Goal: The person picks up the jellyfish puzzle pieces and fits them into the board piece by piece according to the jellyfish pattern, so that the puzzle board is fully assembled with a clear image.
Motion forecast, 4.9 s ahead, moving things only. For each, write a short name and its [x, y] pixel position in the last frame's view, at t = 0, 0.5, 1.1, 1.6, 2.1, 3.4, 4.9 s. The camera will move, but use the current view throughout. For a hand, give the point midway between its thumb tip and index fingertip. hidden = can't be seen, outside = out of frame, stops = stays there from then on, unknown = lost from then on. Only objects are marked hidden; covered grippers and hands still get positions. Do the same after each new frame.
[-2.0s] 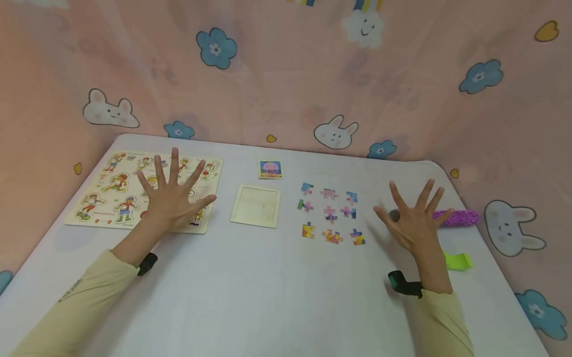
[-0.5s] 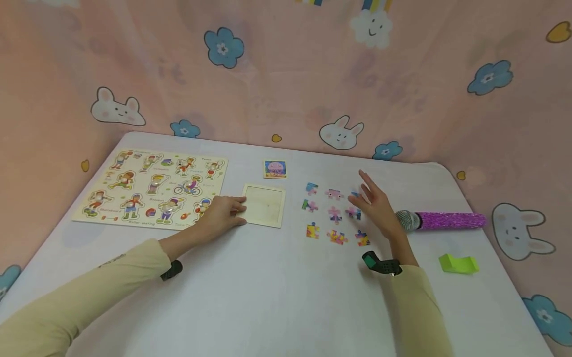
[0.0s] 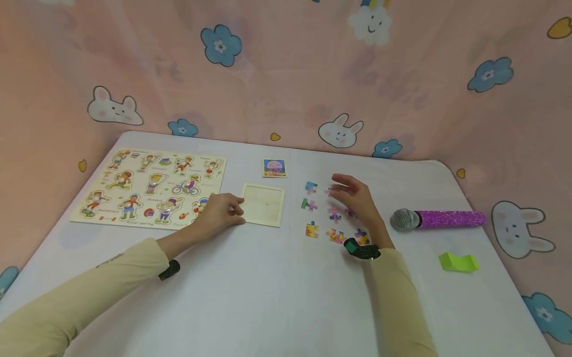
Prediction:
blue and pink corner puzzle piece: [311, 187] [311, 187] [311, 187] [310, 188] [307, 190] [281, 192] [261, 193]
right hand: [340, 183] [330, 187] [323, 187] [321, 186] [319, 187] [295, 190] [274, 191]

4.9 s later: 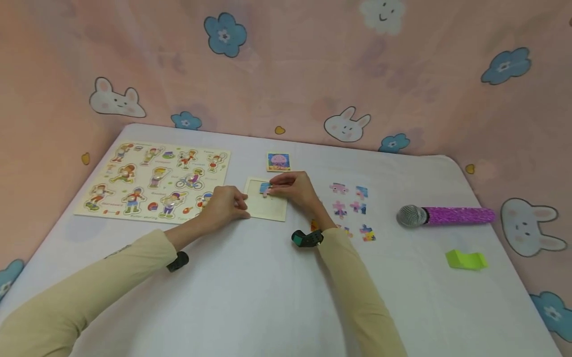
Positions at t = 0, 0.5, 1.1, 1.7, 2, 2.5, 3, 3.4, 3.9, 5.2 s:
blue and pink corner puzzle piece: [265, 188] [262, 188] [258, 186] stops
right hand: [279, 186] [276, 185] [271, 184] [268, 184] [268, 184] [268, 183] [278, 180] [291, 177] [311, 175] [347, 182]

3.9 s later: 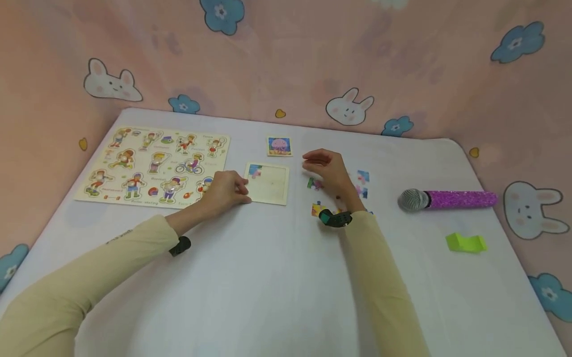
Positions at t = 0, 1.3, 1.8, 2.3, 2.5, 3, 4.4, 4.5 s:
pink jellyfish face puzzle piece: [340, 173] [340, 173] [340, 172] [339, 170] [339, 168] [337, 172] [312, 170] [310, 170]
right hand: [312, 161] [349, 168] [350, 171] [350, 168] [349, 167] [350, 170] [325, 168] [323, 168]

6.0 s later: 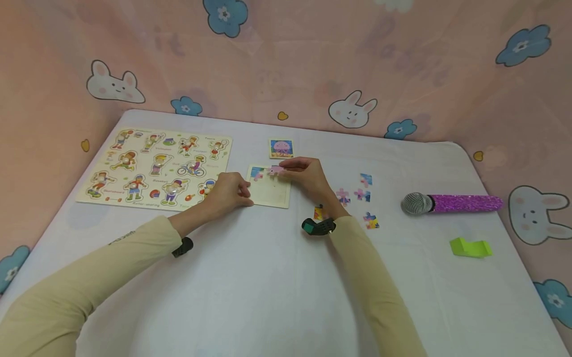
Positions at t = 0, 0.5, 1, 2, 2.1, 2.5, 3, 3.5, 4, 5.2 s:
right hand: [289, 169] [282, 171] [279, 172] [284, 168] [286, 166] [300, 166] [327, 164] [361, 166] [378, 176] [381, 174]

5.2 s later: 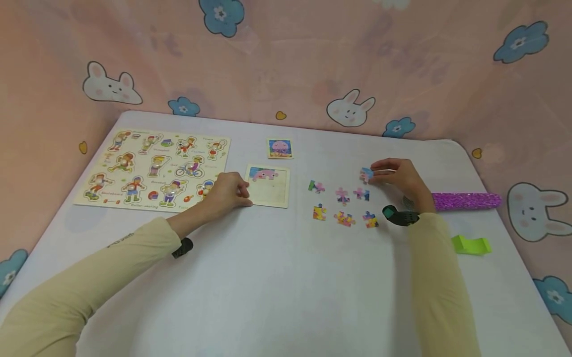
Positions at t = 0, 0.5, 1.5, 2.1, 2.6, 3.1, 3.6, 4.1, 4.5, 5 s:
blue and pink corner puzzle piece: [366, 175] [358, 176] [318, 175] [299, 174] [295, 175] [288, 175] [281, 176] stops
right hand: [379, 172] [371, 175] [330, 175] [312, 173] [309, 172] [302, 173] [295, 174] stops

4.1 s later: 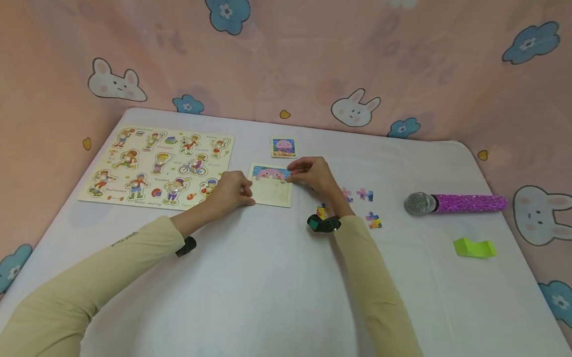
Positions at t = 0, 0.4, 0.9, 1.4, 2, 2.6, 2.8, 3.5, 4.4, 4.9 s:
green and pink puzzle piece: [318, 186] [318, 186] [318, 186] [318, 186] [318, 186] [319, 186] [319, 186] [319, 187] [308, 185] [294, 184]
right hand: [296, 173] [296, 173] [298, 170] [313, 169] [330, 182] [331, 187] [332, 187] [331, 187] [320, 185] [308, 183]

